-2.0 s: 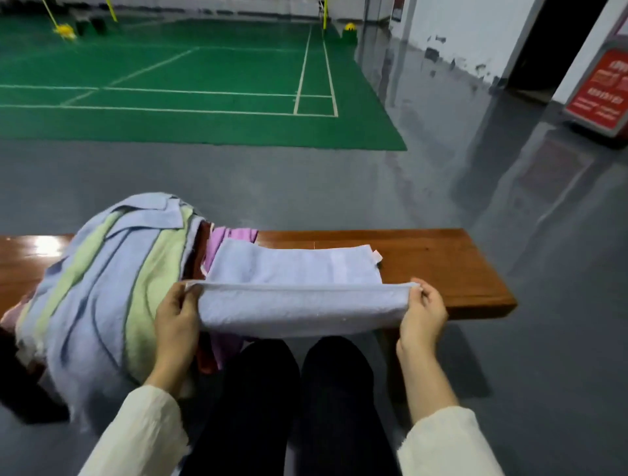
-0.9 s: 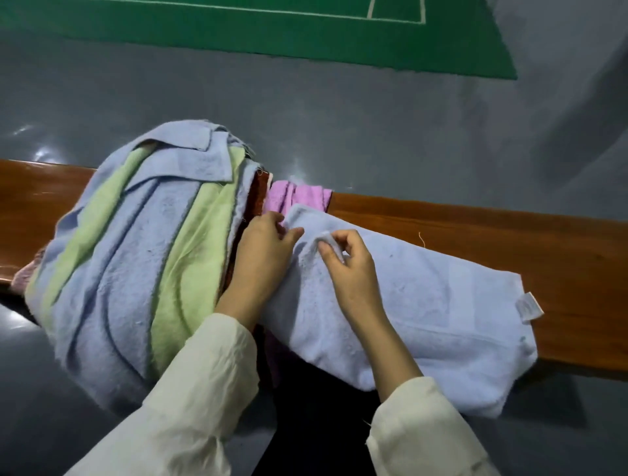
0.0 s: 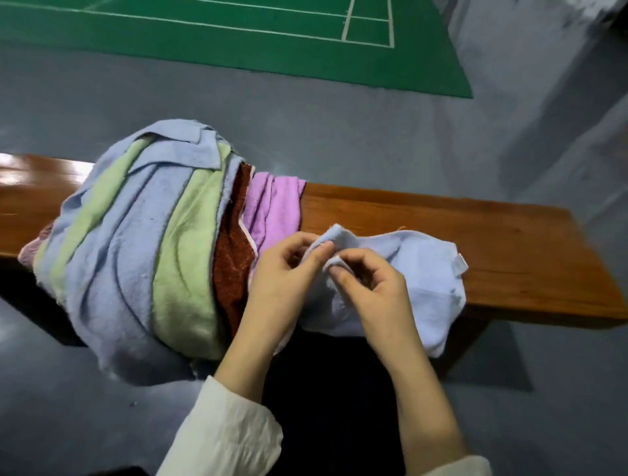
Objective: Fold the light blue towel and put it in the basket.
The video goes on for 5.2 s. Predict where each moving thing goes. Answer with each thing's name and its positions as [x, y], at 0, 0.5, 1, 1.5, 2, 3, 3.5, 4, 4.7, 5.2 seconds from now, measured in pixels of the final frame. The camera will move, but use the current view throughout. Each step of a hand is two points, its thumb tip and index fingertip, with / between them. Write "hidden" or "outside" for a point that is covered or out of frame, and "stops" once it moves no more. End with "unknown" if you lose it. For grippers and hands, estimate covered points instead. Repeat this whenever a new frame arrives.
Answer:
light blue towel: [397, 280] [423, 321] [378, 317] [370, 320] [436, 236] [491, 89] [382, 293] [364, 269] [358, 272] [353, 277]
left hand: [330, 244]/[335, 249] [336, 289]/[346, 294] [297, 345]/[306, 331] [285, 340]/[261, 345] [348, 156]/[349, 152] [383, 16]/[411, 21] [332, 256]/[328, 241] [331, 219]/[321, 228] [333, 246]/[304, 228] [334, 245]/[328, 250]
right hand: [330, 269]/[332, 263] [338, 296]/[343, 277] [381, 283]/[384, 273] [393, 282]/[400, 275] [585, 157]/[592, 143] outside [455, 277]/[445, 279] [418, 221]/[411, 228] [381, 259]/[422, 257] [375, 253]/[375, 252]

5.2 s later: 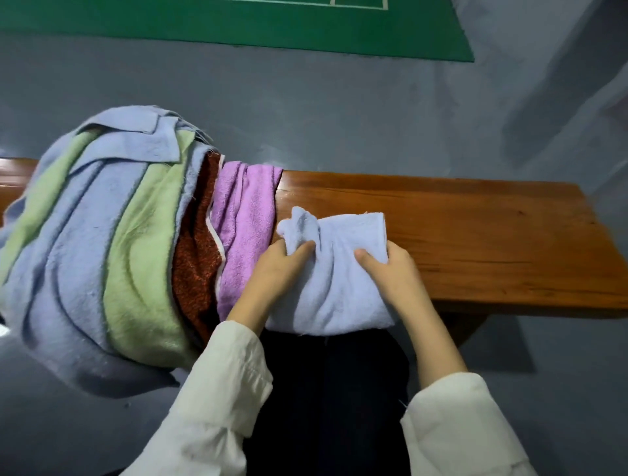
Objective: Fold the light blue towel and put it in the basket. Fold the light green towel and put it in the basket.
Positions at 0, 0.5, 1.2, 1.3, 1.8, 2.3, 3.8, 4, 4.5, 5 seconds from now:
light blue towel: [334, 275] [379, 294] outside outside outside outside hidden hidden hidden hidden
left hand: [311, 241]/[306, 246] [340, 246]/[341, 241] outside outside outside outside [264, 283]/[260, 282] [184, 272]/[180, 271] [60, 236]/[68, 240] [45, 233]/[40, 241]
right hand: [357, 248]/[358, 246] [429, 265]/[428, 256] outside outside outside outside [352, 273]/[348, 271] [271, 261]/[272, 261] [134, 213]/[146, 218] [73, 214]/[99, 195]

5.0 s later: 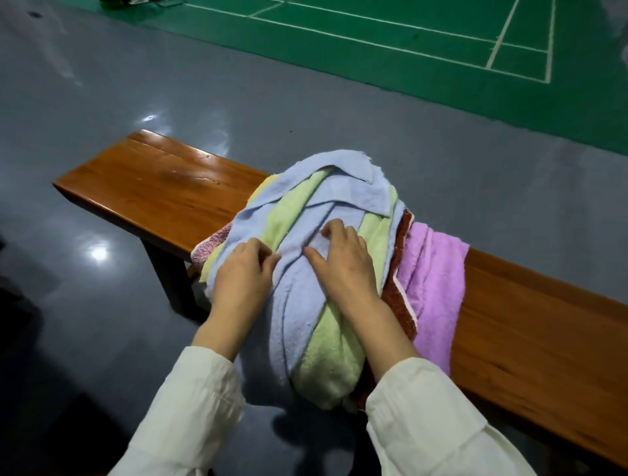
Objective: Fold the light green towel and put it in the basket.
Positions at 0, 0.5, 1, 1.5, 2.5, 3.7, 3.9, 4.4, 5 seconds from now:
light blue towel: [299, 275] [312, 274] [321, 281] [395, 330] [620, 475] outside outside outside outside
left hand: [275, 250]/[266, 254] [303, 259]/[287, 262] [388, 292]/[356, 303] [447, 317]/[415, 315] [610, 331]/[579, 317] outside/[573, 465] [573, 473]/[542, 452] [590, 466]/outside [508, 438]/[536, 448]
right hand: [306, 244]/[324, 231] [351, 236]/[352, 244] [367, 259]/[345, 273] [420, 278]/[395, 281] outside [626, 475]/[614, 471] [581, 473]/[581, 471] [586, 463]/[585, 471] [613, 463]/outside

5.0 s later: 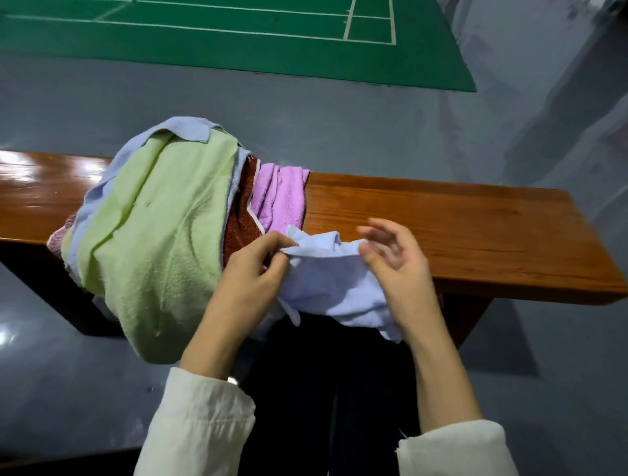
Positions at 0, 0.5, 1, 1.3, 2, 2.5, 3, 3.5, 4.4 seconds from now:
light blue towel: [329, 285] [325, 288] [336, 296] [306, 287] [310, 292] [323, 301] [286, 295] [259, 293] [289, 292]
left hand: [283, 255]/[302, 254] [280, 262]/[280, 265] [361, 279]/[352, 253] [277, 237]/[270, 239] [315, 261]/[301, 260] [343, 264]/[346, 242] [277, 256]/[271, 260] [216, 245]/[216, 256] [228, 239]/[230, 253]
right hand: [354, 249]/[363, 227] [365, 243]/[363, 255] [335, 251]/[334, 262] [338, 274]/[346, 278] [330, 273]/[331, 276] [321, 263]/[321, 274] [332, 281]/[323, 282] [365, 257]/[357, 259] [381, 266]/[354, 247]

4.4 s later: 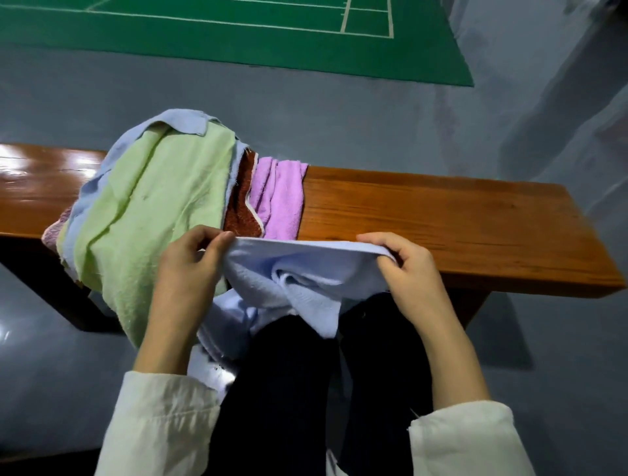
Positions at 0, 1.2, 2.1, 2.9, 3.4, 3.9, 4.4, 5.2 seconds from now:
light blue towel: [289, 285] [333, 293] [338, 302] [303, 293] [310, 283] [311, 283] [313, 250] [353, 155]
left hand: [228, 232]/[230, 246] [336, 258]/[346, 246] [356, 253]/[333, 254] [226, 255]/[208, 268] [212, 238]/[210, 240] [213, 237]/[211, 229] [201, 186]/[194, 180] outside
right hand: [382, 259]/[354, 240] [356, 247]/[346, 246] [358, 251]/[333, 256] [441, 266]/[420, 255] [456, 255]/[434, 252] [456, 250]/[433, 249] [476, 193]/[459, 187] outside

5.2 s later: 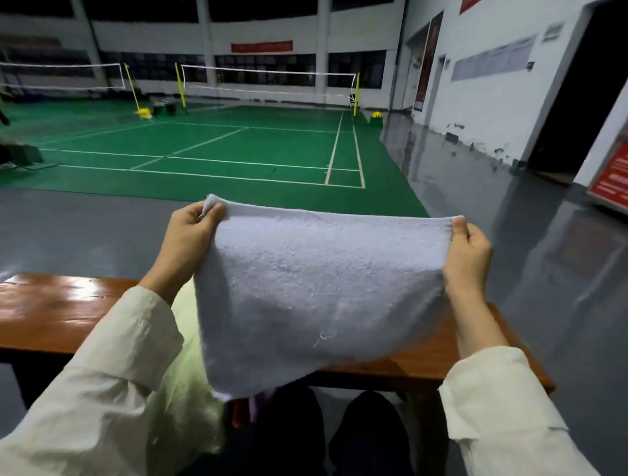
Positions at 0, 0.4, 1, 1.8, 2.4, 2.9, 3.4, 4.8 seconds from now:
light blue towel: [319, 290] [341, 256] [336, 346] [339, 346] [336, 340] [342, 338] [354, 352] [375, 277]
left hand: [224, 205]/[229, 219] [251, 167]/[257, 180] [249, 324]/[254, 332] [284, 309]/[286, 313] [282, 292]/[279, 299] [301, 299]/[300, 296] [312, 315]/[316, 314] [336, 214]/[331, 214]
right hand: [460, 218]/[446, 231] [472, 189]/[460, 191] [440, 338]/[427, 336] [286, 320]/[287, 324] [292, 298]/[294, 297] [300, 306]/[302, 304] [312, 318]/[315, 307] [445, 209]/[441, 214]

